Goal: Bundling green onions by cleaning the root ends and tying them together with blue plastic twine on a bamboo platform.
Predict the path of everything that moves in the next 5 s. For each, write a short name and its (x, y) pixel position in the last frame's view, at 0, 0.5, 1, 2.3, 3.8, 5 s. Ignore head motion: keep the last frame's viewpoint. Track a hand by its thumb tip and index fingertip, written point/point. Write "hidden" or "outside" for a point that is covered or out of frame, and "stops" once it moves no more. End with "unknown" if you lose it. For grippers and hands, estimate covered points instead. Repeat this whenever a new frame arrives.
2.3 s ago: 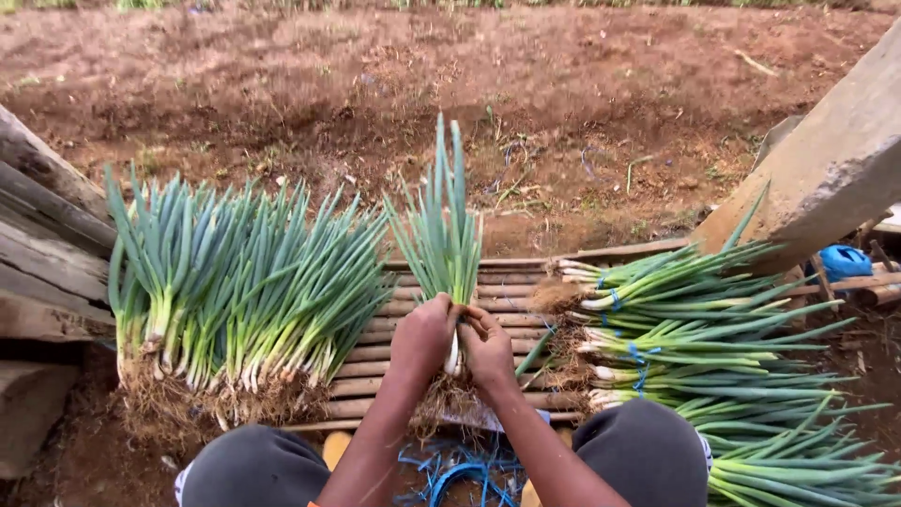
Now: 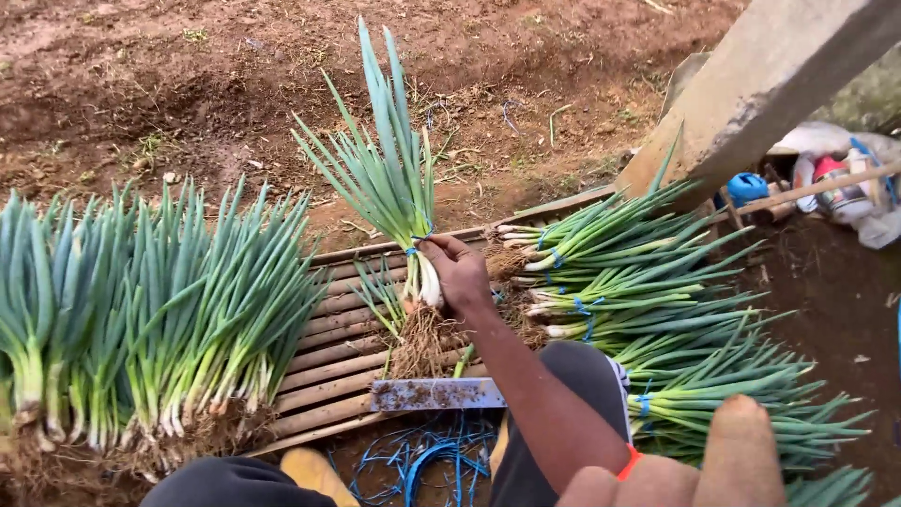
bunch of green onions: (408, 225) (410, 229) (401, 226) (361, 232) (371, 237) (374, 240)
piece of blue plastic twine: (414, 249) (417, 254) (409, 256) (380, 257) (395, 260) (400, 252)
right hand: (421, 247)/(422, 243) (426, 246)/(429, 242) (424, 249)/(421, 244) (382, 272)/(379, 266) (392, 274)/(383, 272) (394, 277)/(385, 270)

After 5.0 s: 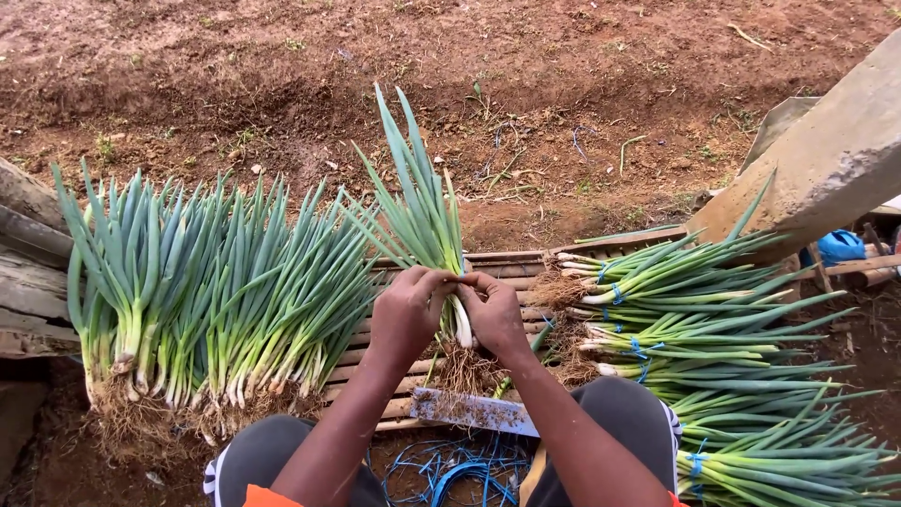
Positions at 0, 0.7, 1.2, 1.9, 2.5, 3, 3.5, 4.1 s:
bunch of green onions: (442, 253) (443, 253) (443, 251) (435, 256) (432, 251) (434, 244) (438, 237) (413, 245)
piece of blue plastic twine: (465, 268) (459, 266) (453, 274) (444, 286) (449, 286) (453, 286) (453, 287) (442, 286)
left hand: (453, 285)/(452, 279) (448, 287)/(452, 282) (449, 285)/(445, 281) (440, 286)/(442, 291) (440, 283)/(444, 284) (437, 279)/(437, 268) (438, 279)/(433, 264) (432, 277)/(420, 259)

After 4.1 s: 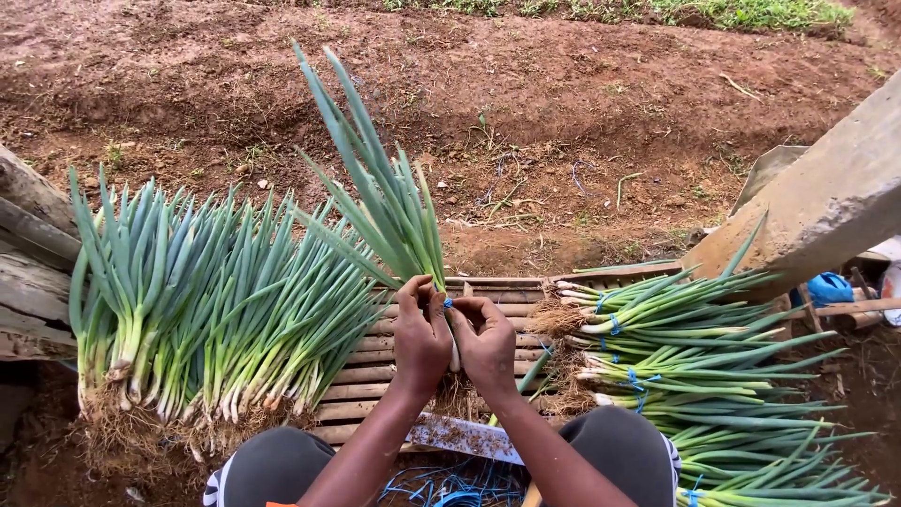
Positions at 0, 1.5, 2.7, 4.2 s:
bunch of green onions: (421, 262) (451, 263) (439, 271) (451, 275)
left hand: (438, 293)/(426, 276) (462, 304)/(438, 295) (445, 302)/(436, 298) (452, 310)/(452, 309)
right hand: (450, 310)/(452, 302) (470, 313)/(467, 318) (441, 335)/(440, 336) (460, 307)/(469, 298)

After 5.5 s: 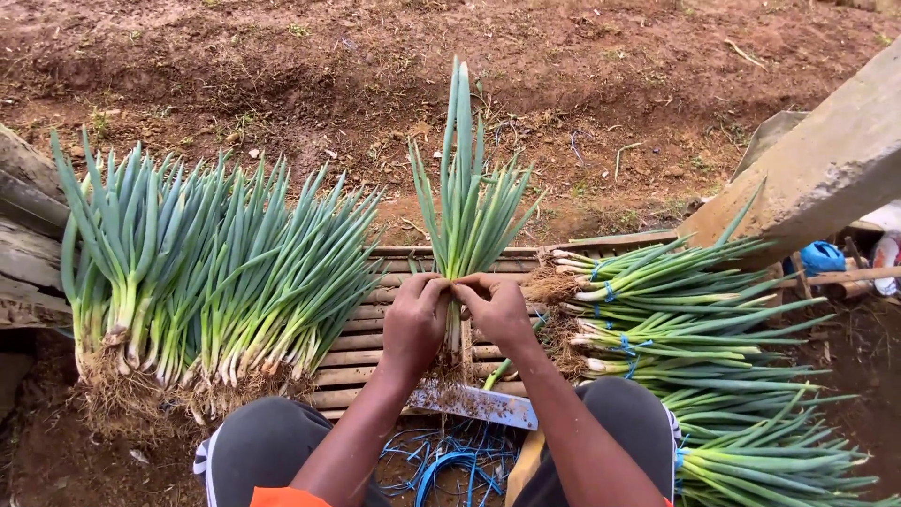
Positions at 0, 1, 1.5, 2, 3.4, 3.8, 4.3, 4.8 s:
bunch of green onions: (458, 253) (457, 261) (449, 276) (448, 274) (432, 273) (433, 267) (441, 252) (448, 252)
right hand: (455, 287)/(451, 280) (464, 271)/(456, 274) (458, 279)/(456, 272) (461, 300)/(464, 279) stops

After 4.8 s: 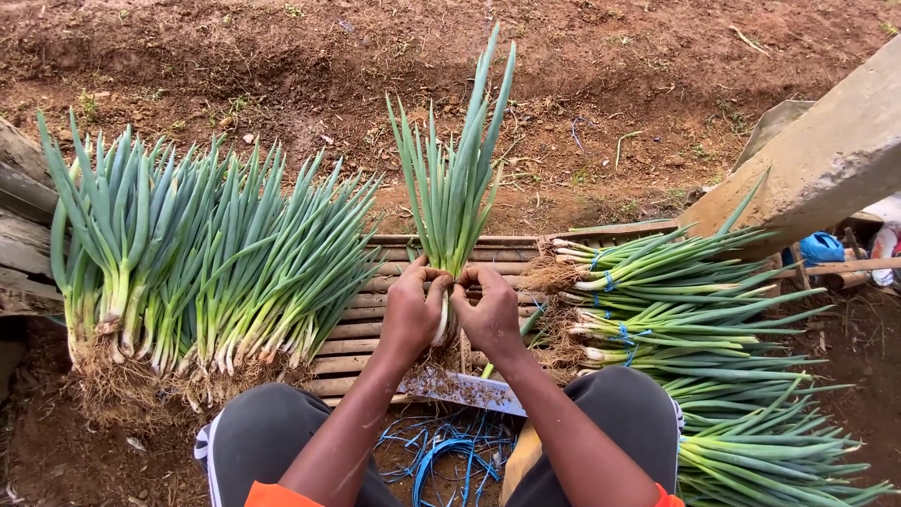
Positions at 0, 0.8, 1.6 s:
left hand: (446, 278)/(448, 279) (444, 270)/(438, 273) (435, 262)/(433, 268)

